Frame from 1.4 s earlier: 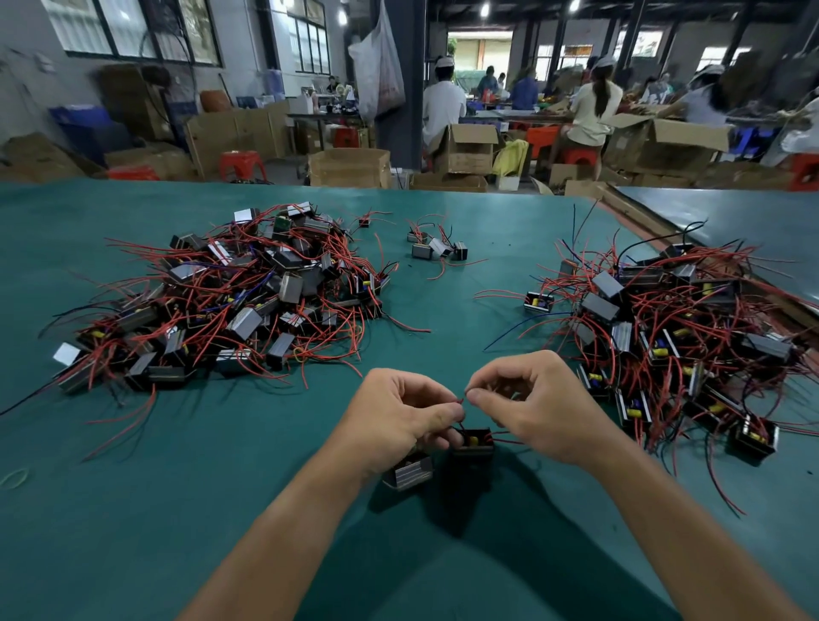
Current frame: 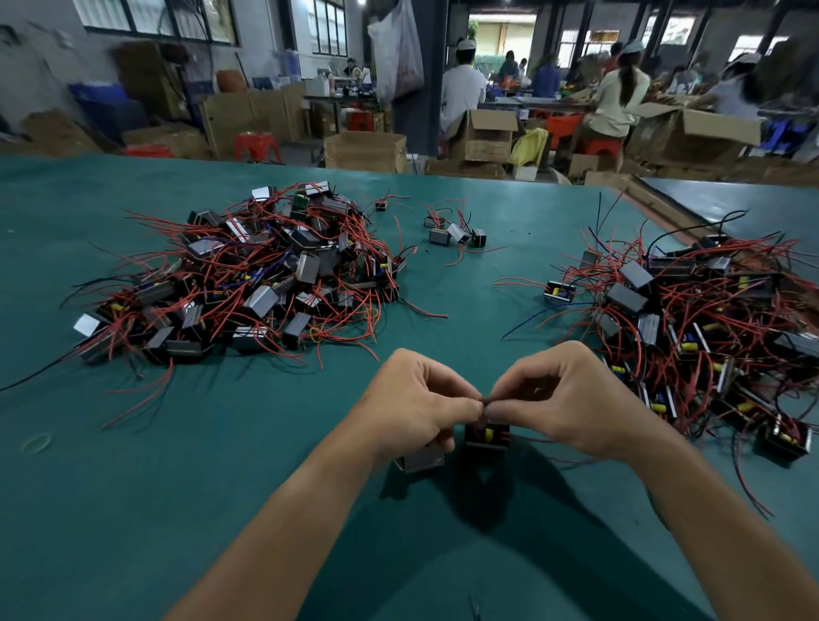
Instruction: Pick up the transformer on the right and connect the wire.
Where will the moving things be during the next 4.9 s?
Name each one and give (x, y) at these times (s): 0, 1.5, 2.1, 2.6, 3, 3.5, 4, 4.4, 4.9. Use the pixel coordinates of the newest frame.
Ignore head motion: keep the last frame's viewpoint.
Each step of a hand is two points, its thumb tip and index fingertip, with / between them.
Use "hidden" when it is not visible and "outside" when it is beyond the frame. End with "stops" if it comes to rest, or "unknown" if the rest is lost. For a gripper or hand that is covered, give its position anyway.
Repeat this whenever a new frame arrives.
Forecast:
black transformer with yellow core: (488, 437) (485, 434) (485, 433) (482, 456) (481, 458) (481, 456) (483, 458) (486, 458) (486, 440)
left hand: (476, 410)/(484, 415) (478, 395)/(482, 400) (477, 397)/(485, 402) (478, 402)/(472, 385) (479, 408)/(473, 396) (486, 408)/(495, 406) (494, 405)/(500, 407) (496, 404)/(498, 406) (489, 384)/(487, 389)
right hand: (481, 411)/(486, 408) (481, 390)/(482, 395) (482, 397)/(496, 409) (485, 407)/(483, 403) (489, 411)/(482, 405) (490, 396)/(507, 410) (497, 397)/(505, 412) (500, 395)/(512, 408) (480, 387)/(494, 399)

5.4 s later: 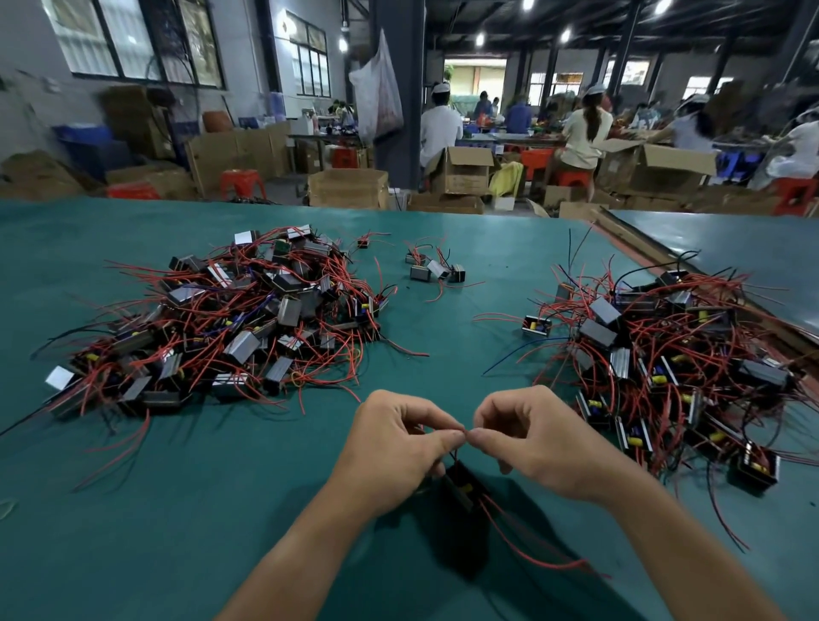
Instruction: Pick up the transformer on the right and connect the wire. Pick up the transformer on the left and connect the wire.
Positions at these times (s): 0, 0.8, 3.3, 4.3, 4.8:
black transformer with yellow core: (463, 487) hidden (572, 301) stops
small black transformer with wires: hidden hidden (384, 407) (414, 413) (400, 443)
long grey transformer with red wires: hidden hidden (371, 348) (490, 407) (491, 446)
left hand: (463, 430)/(468, 433) (421, 410)/(409, 402) (401, 401)/(395, 396) (401, 418)/(416, 402) (396, 417)/(391, 422)
right hand: (463, 432)/(480, 446) (651, 254)/(659, 251) (374, 358)/(388, 354) (498, 393)/(480, 385) (502, 391)/(524, 385)

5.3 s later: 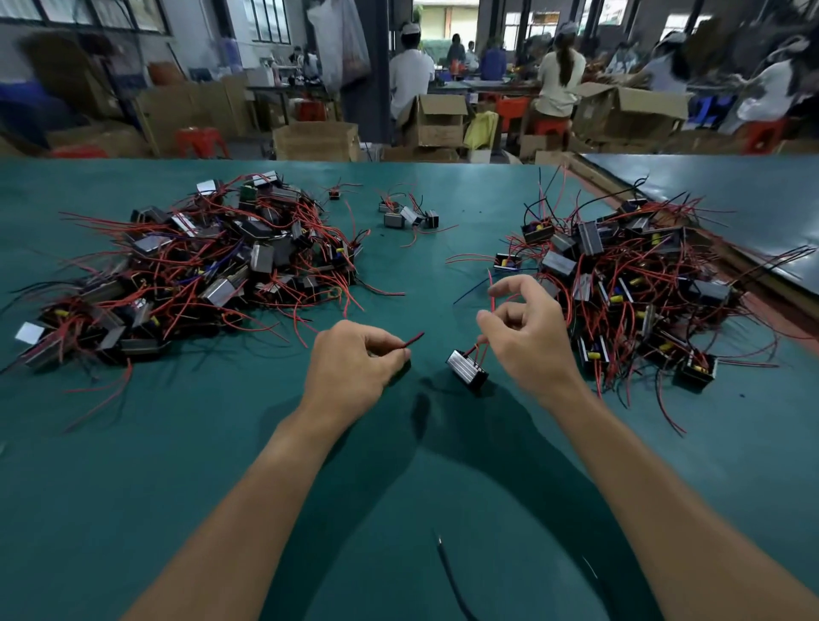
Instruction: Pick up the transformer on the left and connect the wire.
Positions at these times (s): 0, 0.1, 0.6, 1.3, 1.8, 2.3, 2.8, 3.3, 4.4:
long grey transformer with red wires: (467, 370) (465, 371) (463, 373) (460, 370) (443, 379) (449, 379) (453, 381) stops
left hand: (406, 352)/(408, 354) (408, 351)/(406, 353) (408, 361)/(403, 361) (433, 363)/(430, 348) (439, 360)/(442, 347) (438, 362)/(439, 360) (437, 363)/(435, 360) (436, 374)/(430, 371) (443, 388)/(441, 387)
right hand: (484, 311)/(490, 298) (484, 312)/(490, 298) (471, 316)/(465, 320) (462, 374)/(465, 362) (454, 367)/(447, 351) (465, 362)/(452, 367) (477, 375)/(471, 380) (487, 396)/(476, 403) (459, 377)/(463, 368)

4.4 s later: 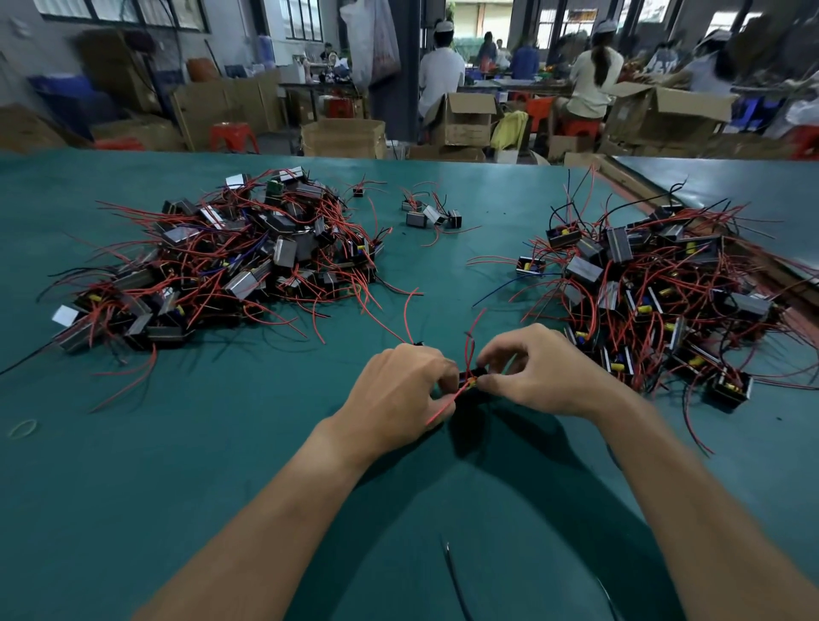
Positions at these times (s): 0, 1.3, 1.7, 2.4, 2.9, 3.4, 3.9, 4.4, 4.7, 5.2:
long grey transformer with red wires: (471, 383) (465, 360) (465, 346) (491, 370) (491, 381) (494, 383) (493, 378) (495, 370) (495, 379) (508, 385)
left hand: (456, 392)/(453, 391) (467, 373)/(458, 360) (463, 361)/(460, 348) (477, 380)/(476, 366) (495, 390)/(476, 350) (492, 390)/(490, 372) (493, 389)/(475, 349) (495, 382)/(494, 361) (490, 391)/(473, 350) (487, 398)/(504, 379)
right hand: (472, 381)/(477, 373) (476, 362)/(487, 371) (481, 346)/(495, 354) (491, 340)/(486, 345) (474, 353)/(481, 373) (471, 358)/(506, 393) (471, 348)/(499, 386) (469, 331)/(491, 377) (473, 352)/(499, 384) (505, 380)/(503, 375)

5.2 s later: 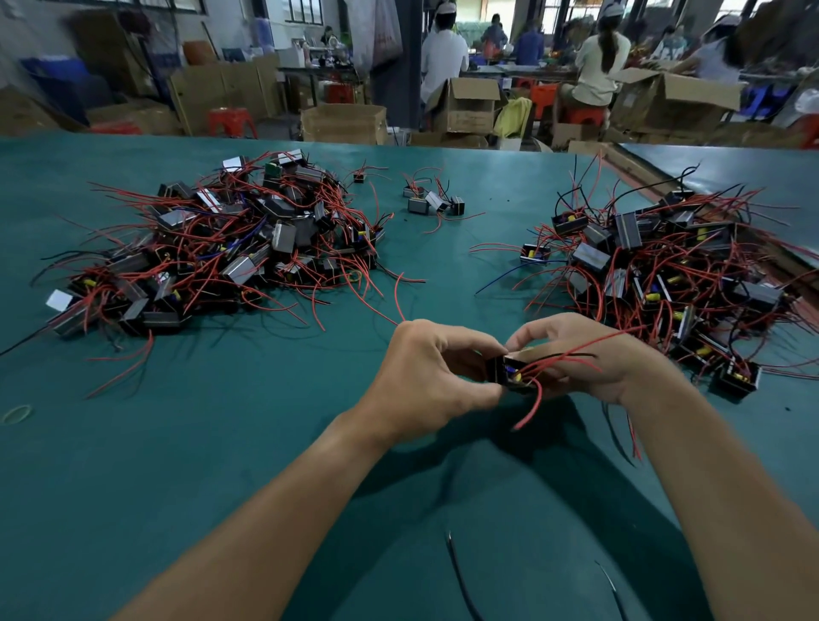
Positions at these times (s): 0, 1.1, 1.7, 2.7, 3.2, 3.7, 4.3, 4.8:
small black transformer with wires: hidden hidden hidden (418, 350) (433, 364) (439, 374) (439, 383) (439, 381)
long grey transformer with red wires: (512, 373) (479, 341) (484, 349) (488, 371) (485, 381) (482, 393) (488, 419) (477, 404)
left hand: (491, 386)/(509, 367) (454, 360)/(467, 332) (468, 359)/(475, 346) (425, 313)/(423, 311) (440, 327)/(433, 322) (439, 327)/(453, 330) (442, 331)/(444, 319) (449, 322)/(458, 314)
right hand: (508, 368)/(507, 363) (494, 348)/(494, 335) (480, 344)/(482, 350) (478, 340)/(489, 359) (487, 326)/(478, 328) (505, 331)/(493, 327) (471, 326)/(464, 328) (491, 307)/(469, 303)

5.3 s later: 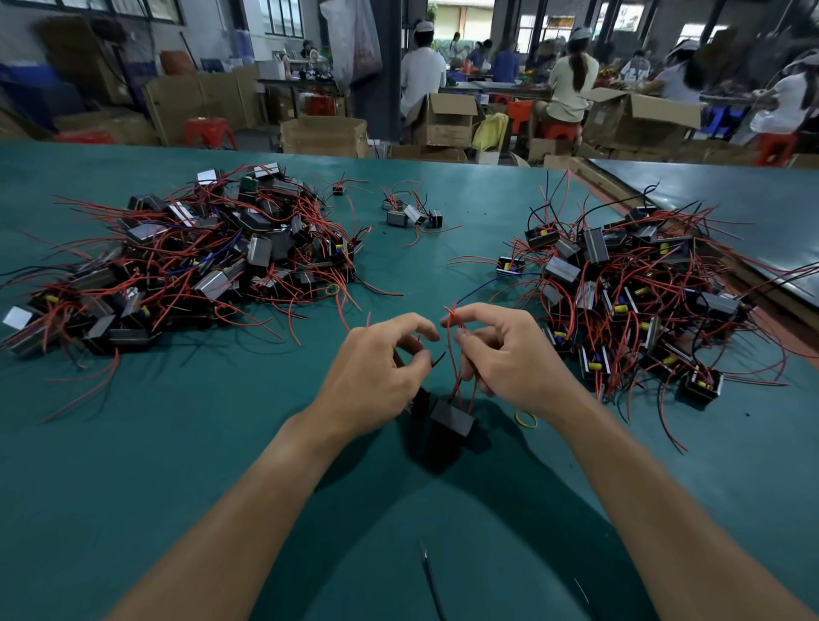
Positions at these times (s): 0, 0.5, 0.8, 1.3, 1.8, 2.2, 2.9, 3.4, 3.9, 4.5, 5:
long grey transformer with red wires: (452, 419) (456, 387) (451, 393) (450, 392) (453, 391) (453, 392) (448, 397) (454, 407) (471, 413) (467, 429) (466, 434)
left hand: (428, 349)/(436, 341) (423, 344)/(437, 334) (406, 338)/(436, 323) (426, 330)/(434, 338) (420, 328)/(435, 333) (433, 338)/(430, 338) (430, 331)/(417, 319) (422, 331)/(425, 324) (444, 395)/(455, 371) (424, 359)/(448, 365) (477, 414)/(471, 405)
right hand: (454, 325)/(441, 328) (481, 314)/(473, 313) (467, 323)/(445, 318) (460, 333)/(430, 321) (467, 329)/(440, 321) (476, 317)/(460, 333) (442, 335)/(435, 332) (448, 342)/(450, 355) (476, 317)/(467, 330) (472, 344)/(466, 349) (503, 413)/(516, 410)

